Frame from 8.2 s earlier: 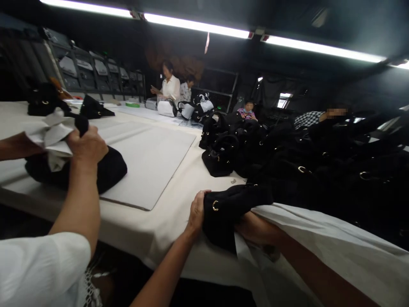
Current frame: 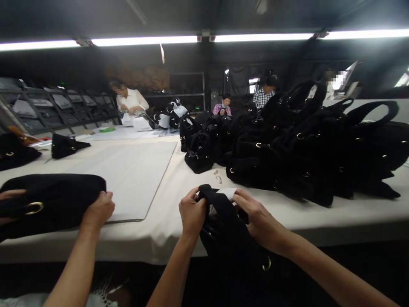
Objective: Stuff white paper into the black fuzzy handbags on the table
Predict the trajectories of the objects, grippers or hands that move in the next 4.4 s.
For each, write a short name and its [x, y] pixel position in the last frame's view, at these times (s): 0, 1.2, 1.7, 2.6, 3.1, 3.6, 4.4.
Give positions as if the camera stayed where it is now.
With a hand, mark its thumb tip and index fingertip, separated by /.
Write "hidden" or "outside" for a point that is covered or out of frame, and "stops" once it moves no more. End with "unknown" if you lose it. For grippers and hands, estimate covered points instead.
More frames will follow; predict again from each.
black fuzzy handbag: [235, 243] [229, 242] [226, 233] [220, 218] [227, 204] [231, 204] [234, 206]
white stuffing paper sheet: [227, 196] hidden hidden [202, 207] [218, 214] [222, 200] [222, 204]
left hand: [204, 197]/[206, 189] [159, 174]/[161, 178] unknown

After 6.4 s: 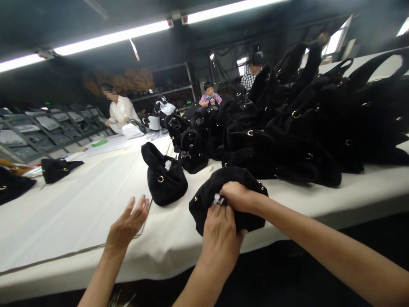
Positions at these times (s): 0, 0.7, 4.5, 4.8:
black fuzzy handbag: [229, 200] [231, 198] [235, 190] [235, 190]
white stuffing paper sheet: [219, 200] [220, 195] [231, 180] [231, 180]
left hand: [142, 211]/[152, 206] [201, 202]/[197, 194] [166, 206]/[165, 204] [165, 208]/[163, 206]
right hand: [224, 198]/[221, 201] [238, 206]/[224, 199] unknown

